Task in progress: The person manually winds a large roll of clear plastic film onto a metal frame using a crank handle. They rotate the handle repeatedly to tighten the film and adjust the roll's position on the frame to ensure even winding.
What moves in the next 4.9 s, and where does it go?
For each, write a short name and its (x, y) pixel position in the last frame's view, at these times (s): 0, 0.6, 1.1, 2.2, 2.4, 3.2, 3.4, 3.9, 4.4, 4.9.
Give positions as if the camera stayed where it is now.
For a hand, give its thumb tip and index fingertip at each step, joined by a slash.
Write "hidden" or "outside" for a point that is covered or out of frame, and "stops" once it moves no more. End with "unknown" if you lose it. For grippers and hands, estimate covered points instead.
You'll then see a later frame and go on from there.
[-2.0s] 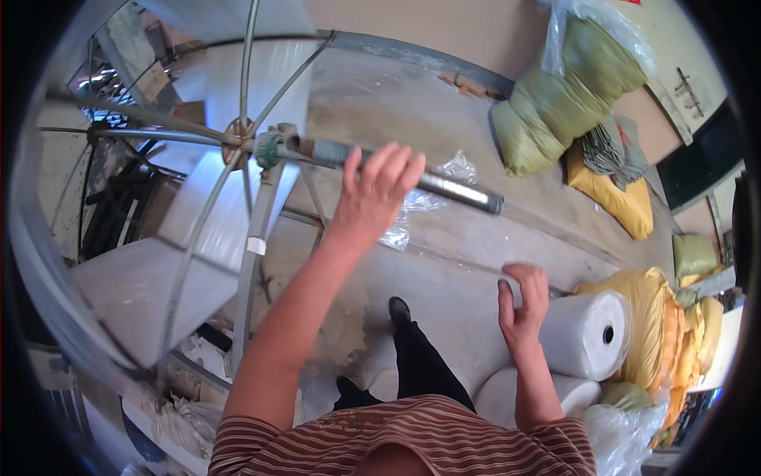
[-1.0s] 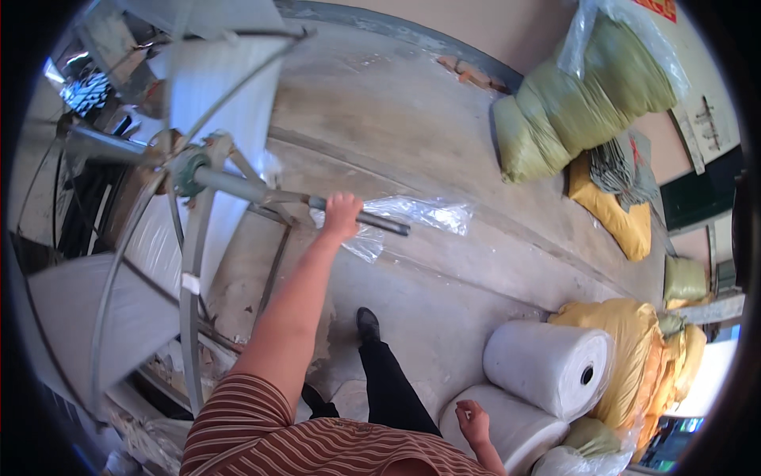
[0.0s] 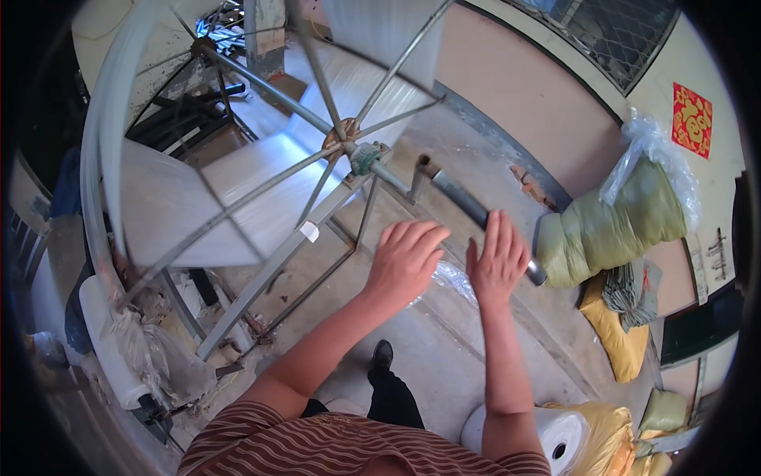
metal crank handle: (482, 218) (494, 186) (417, 268) (509, 170) (515, 167) (408, 285) (394, 305) (458, 257) (513, 166) (452, 233)
spoked metal reel wound with plastic film: (303, 113) (303, 116) (295, 117) (301, 128) (317, 120) (310, 116) (311, 115) (322, 122) (319, 109) (293, 114)
left hand: (440, 254)/(445, 236) (376, 289)/(378, 283) (354, 315)/(356, 308) (525, 193)/(531, 184) (519, 179)/(528, 168) (408, 292)/(414, 282) (397, 313)/(400, 304) (417, 279)/(428, 261) (375, 299)/(380, 295) (356, 316)/(358, 311)
right hand: (476, 243)/(495, 212) (496, 206)/(501, 185) (414, 288)/(425, 269) (471, 411)/(478, 402) (446, 448)/(449, 442) (453, 386)/(457, 378) (414, 358)/(419, 344) (422, 271)/(446, 231) (503, 170)/(515, 165) (441, 236)/(450, 232)

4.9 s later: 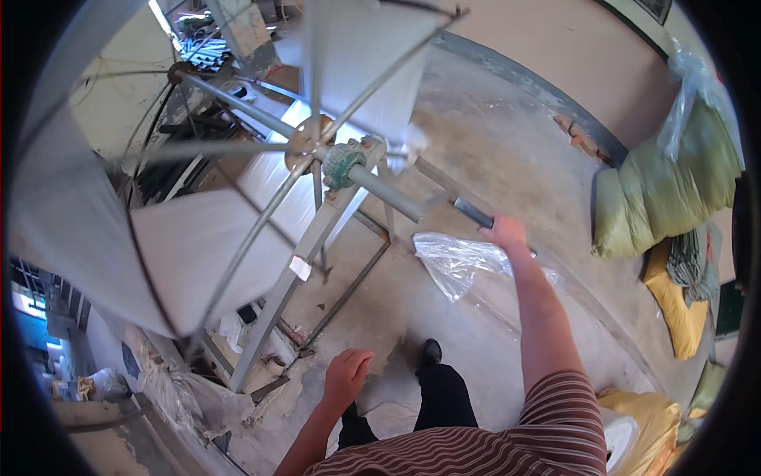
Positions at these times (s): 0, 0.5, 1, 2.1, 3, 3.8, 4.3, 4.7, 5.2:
metal crank handle: (493, 225) (418, 323) (458, 324) (464, 257) (486, 328) (516, 191) (431, 303) (414, 329) (560, 175)
spoked metal reel wound with plastic film: (268, 121) (266, 121) (198, 167) (266, 121) (192, 174) (268, 123) (269, 121) (224, 154) (238, 143)
left hand: (368, 361)/(370, 355) (368, 398)/(372, 389) (470, 334)/(509, 340) (470, 271)/(478, 255) (446, 365)/(462, 338) (382, 351)/(387, 341) (363, 385)/(369, 374) (407, 387)/(419, 373) (564, 197)/(579, 179)
right hand: (479, 231)/(491, 223) (411, 342)/(429, 327) (544, 435)/(557, 428) (486, 459)/(489, 455) (455, 346)/(466, 320) (511, 212)/(521, 185) (427, 324)/(444, 306) (431, 369)/(445, 352) (517, 428)/(529, 416)

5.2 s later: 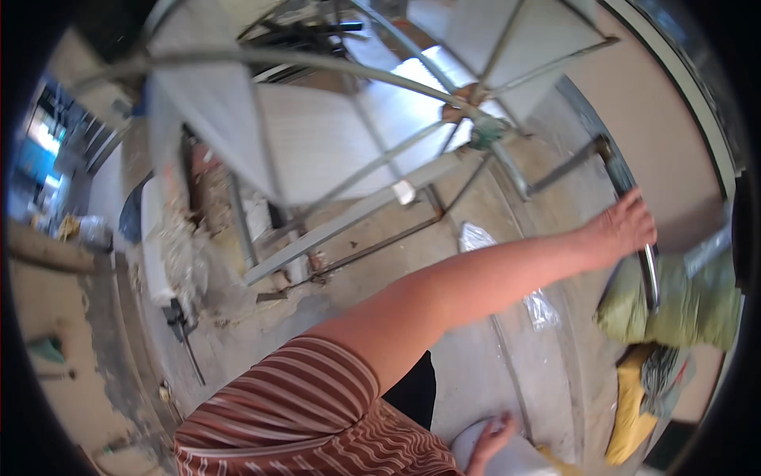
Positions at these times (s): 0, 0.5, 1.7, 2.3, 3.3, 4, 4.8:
metal crank handle: (634, 220) (594, 220) (550, 288) (634, 214) (460, 294) (626, 236) (534, 244)
spoked metal reel wound with plastic film: (428, 65) (442, 66) (425, 60) (436, 64) (432, 65) (480, 69) (436, 61)
left hand: (631, 235)/(643, 228) (591, 226)/(604, 221) (521, 309)/(542, 293) (452, 285)/(457, 281) (434, 322)/(447, 312) (617, 251)/(646, 243) (531, 252)/(543, 245)
right hand: (494, 421)/(507, 415) (416, 455)/(419, 453) (534, 305)/(570, 287) (632, 224)/(642, 218) (454, 317)/(471, 312) (476, 433)/(490, 427) (433, 449)/(436, 445)

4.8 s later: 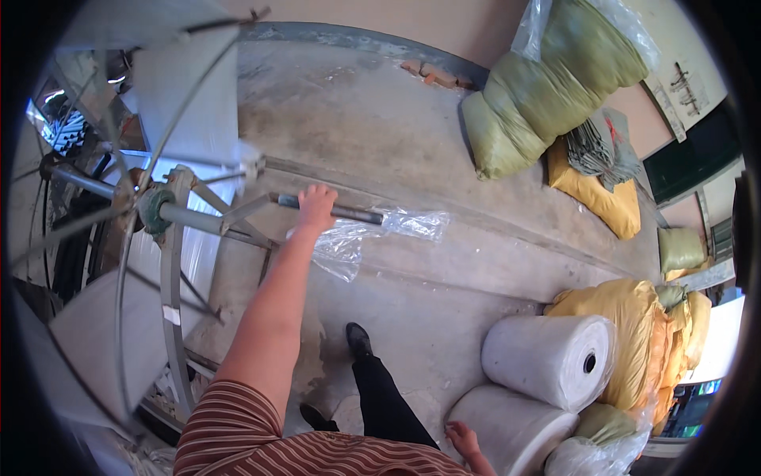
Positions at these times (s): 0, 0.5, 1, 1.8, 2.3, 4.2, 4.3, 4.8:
metal crank handle: (328, 209) (303, 324) (264, 344) (345, 130) (317, 275) (319, 266) (316, 291) (264, 383)
spoked metal reel wound with plastic film: (101, 188) (97, 191) (52, 267) (109, 188) (115, 181) (104, 191) (106, 186) (55, 270)
left hand: (334, 217)/(337, 200) (308, 332)/(309, 322) (251, 390)/(236, 378) (243, 354)/(243, 348) (250, 391)/(249, 384) (324, 275)/(326, 261) (320, 298)/(323, 289) (297, 367)/(298, 350)
right hand: (447, 432)/(447, 425) (378, 409)/(375, 401) (297, 355)/(264, 339) (360, 147)/(370, 135) (326, 295)/(343, 280) (444, 413)/(445, 405) (424, 406)/(424, 398) (246, 441)/(226, 395)

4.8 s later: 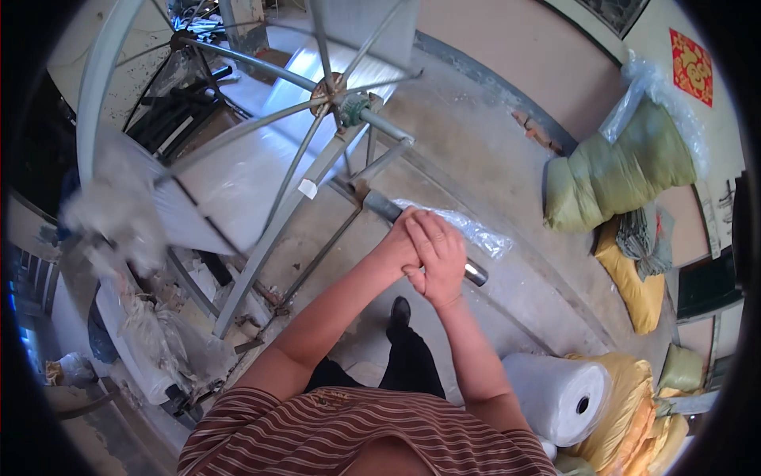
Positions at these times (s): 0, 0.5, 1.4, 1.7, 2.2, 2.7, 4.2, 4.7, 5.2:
metal crank handle: (423, 234) (507, 108) (427, 220) (395, 246) (459, 179) (505, 104) (458, 187) (511, 104) (453, 183)
spoked metal reel wound with plastic film: (288, 77) (290, 74) (281, 85) (282, 78) (273, 67) (309, 66) (269, 76) (289, 77) (278, 86)
left hand: (436, 244)/(442, 232) (411, 245)/(417, 230) (343, 284)/(345, 273) (351, 286)/(356, 272) (452, 188)/(476, 166) (500, 108)/(513, 97) (445, 214)/(450, 189) (390, 245)/(394, 239) (366, 265)/(369, 257)
right hand: (397, 267)/(411, 219) (497, 110)/(508, 99) (413, 225)/(425, 219) (393, 265)/(408, 255) (538, 305)/(542, 296) (444, 419)/(443, 419) (471, 203)/(470, 169) (518, 114)/(524, 105) (450, 192)/(459, 186)

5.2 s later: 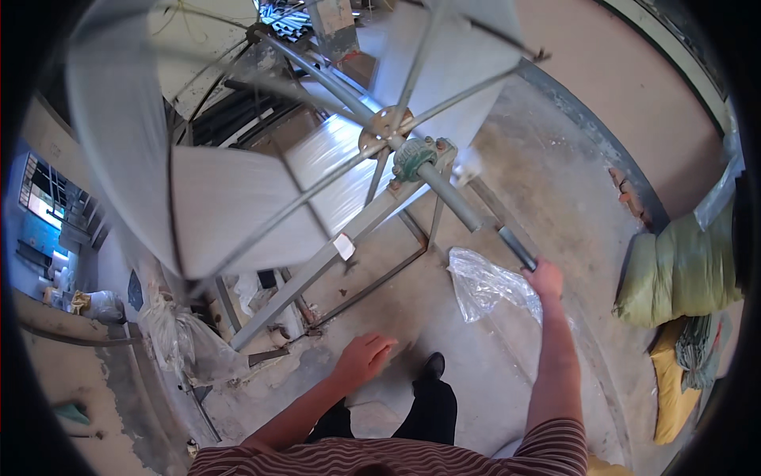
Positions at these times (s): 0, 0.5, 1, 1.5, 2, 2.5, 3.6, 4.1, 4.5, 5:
metal crank handle: (529, 262) (440, 332) (517, 325) (614, 193) (519, 267) (442, 344) (600, 202) (490, 289) (433, 342) (562, 306)
spoked metal reel wound with plastic film: (347, 102) (343, 99) (285, 108) (351, 97) (345, 98) (351, 100) (352, 101) (348, 98) (335, 96) (304, 104)
left hand: (388, 351)/(395, 343) (374, 383)/(382, 374) (510, 334)/(546, 327) (610, 205)/(628, 187) (515, 273)/(526, 258) (435, 352)/(446, 344) (416, 326)/(420, 320) (384, 353)/(389, 346) (389, 385)/(400, 374) (547, 317)/(591, 298)
right hand: (523, 272)/(535, 266) (433, 357)/(454, 352) (543, 458)/(566, 449) outside outside (433, 443)/(442, 435) (605, 220)/(616, 212) (486, 309)/(501, 298) (426, 374)/(450, 364) (535, 460)/(555, 453)

